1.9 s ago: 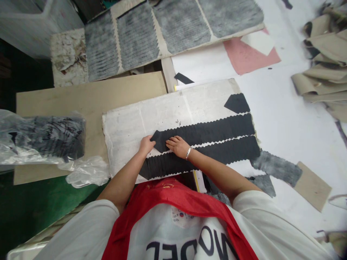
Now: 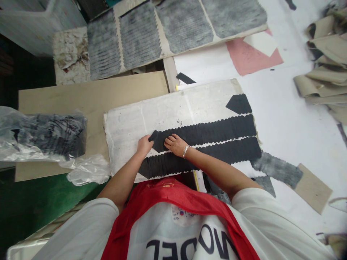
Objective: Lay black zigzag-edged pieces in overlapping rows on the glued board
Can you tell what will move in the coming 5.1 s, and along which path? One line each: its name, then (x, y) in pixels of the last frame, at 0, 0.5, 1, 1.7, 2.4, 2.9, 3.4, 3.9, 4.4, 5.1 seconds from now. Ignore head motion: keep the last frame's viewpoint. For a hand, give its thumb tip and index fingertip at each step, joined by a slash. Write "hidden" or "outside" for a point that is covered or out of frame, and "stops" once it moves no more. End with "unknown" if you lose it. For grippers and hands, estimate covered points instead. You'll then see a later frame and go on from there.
stack of black pointed pieces: (157, 141) (155, 141) (154, 141) (153, 142) (151, 141) (150, 142) (150, 142) (148, 142) stops
left hand: (152, 142)/(153, 137) (151, 142)/(151, 137) (150, 142)/(150, 138) (148, 143)/(148, 138) (147, 142)/(146, 139) (146, 143)/(146, 140) (146, 143)/(146, 140) (144, 143)/(143, 141) (143, 143)/(143, 141) (142, 145)/(141, 143)
right hand: (168, 147)/(164, 145) (166, 147)/(164, 146) (165, 147)/(160, 145) (164, 148)/(160, 146) (161, 149)/(157, 146) (160, 148)/(157, 147) (158, 149)/(155, 146) (158, 148)/(155, 147) (155, 149)/(153, 148) (154, 148)/(152, 147)

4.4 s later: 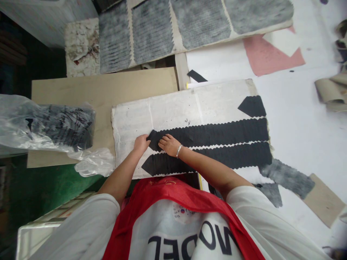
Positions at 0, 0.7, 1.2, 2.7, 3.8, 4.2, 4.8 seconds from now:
left hand: (150, 141)/(150, 138) (148, 142)/(148, 140) (147, 142)/(147, 139) (147, 142)/(146, 140) (144, 142)/(142, 142) stops

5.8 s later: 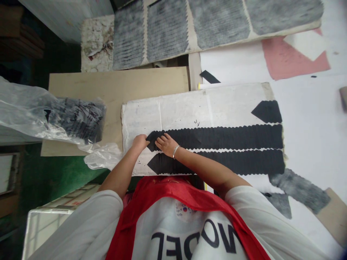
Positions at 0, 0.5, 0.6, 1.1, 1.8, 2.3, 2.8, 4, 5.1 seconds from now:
stack of black pointed pieces: hidden hidden hidden hidden hidden hidden (238, 189) (238, 193) (242, 201)
left hand: (148, 142)/(146, 141) (147, 142)/(144, 142) (147, 142)/(144, 142) (147, 142)/(145, 142) (142, 143)/(141, 143) (143, 142)/(141, 143) (152, 141)/(149, 134) (223, 189)/(222, 184) (235, 190)/(238, 185)
right hand: (159, 146)/(156, 143) (159, 147)/(155, 144) (158, 147)/(154, 144) (157, 147)/(154, 145) (156, 147)/(154, 145) (156, 147)/(154, 145) (176, 154)/(174, 147) (229, 192)/(235, 190) (245, 193)/(232, 189)

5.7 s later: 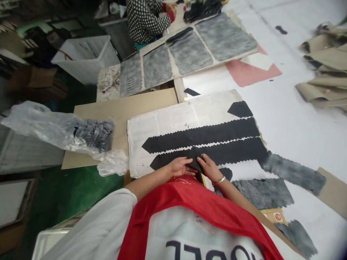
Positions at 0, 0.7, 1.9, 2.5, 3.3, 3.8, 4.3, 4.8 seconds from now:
stack of black pointed pieces: (194, 158) (172, 154) (159, 164) (144, 168) (150, 164) (149, 164) stops
left hand: (194, 160)/(196, 161) (174, 156)/(174, 153) (159, 169)/(160, 164) (145, 172)/(147, 167) (148, 166)/(148, 163) stops
right hand: (197, 158)/(197, 160) (175, 158)/(180, 158) (160, 168)/(167, 167) (148, 170)/(155, 169) unknown

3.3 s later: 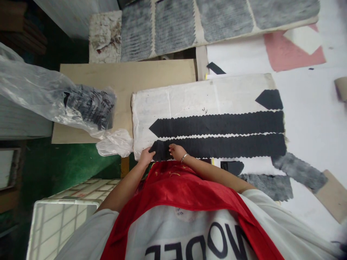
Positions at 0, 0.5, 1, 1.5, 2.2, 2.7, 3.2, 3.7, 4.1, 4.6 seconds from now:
stack of black pointed pieces: (159, 150) (158, 150) (157, 150) (156, 150) (156, 151) (154, 151) (154, 151) (153, 151) (152, 150) (151, 151)
left hand: (155, 152)/(156, 148) (155, 152)/(155, 147) (154, 151)/(154, 147) (153, 152)/(154, 146) (152, 152)/(153, 146) (151, 151)/(151, 146) (150, 151)/(150, 147) (149, 151)/(149, 147) (147, 151)/(147, 147) (146, 152)/(146, 147)

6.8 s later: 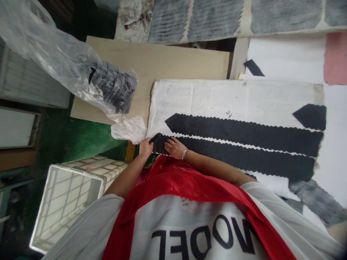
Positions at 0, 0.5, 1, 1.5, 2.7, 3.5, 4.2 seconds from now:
stack of black pointed pieces: (157, 143) (157, 142) (157, 142) (155, 142) (153, 141) (150, 141) (149, 141)
left hand: (152, 143)/(152, 138) (152, 143)/(153, 138) (151, 142)/(152, 138) (149, 142)/(150, 137) (148, 141)/(149, 137) (145, 141)/(146, 136) (143, 140)/(145, 136)
right hand: (167, 150)/(164, 148) (166, 150)/(162, 147) (165, 149)/(162, 147) (163, 149)/(162, 147) (160, 148)/(156, 146) (158, 148)/(154, 145) (157, 148)/(153, 145)

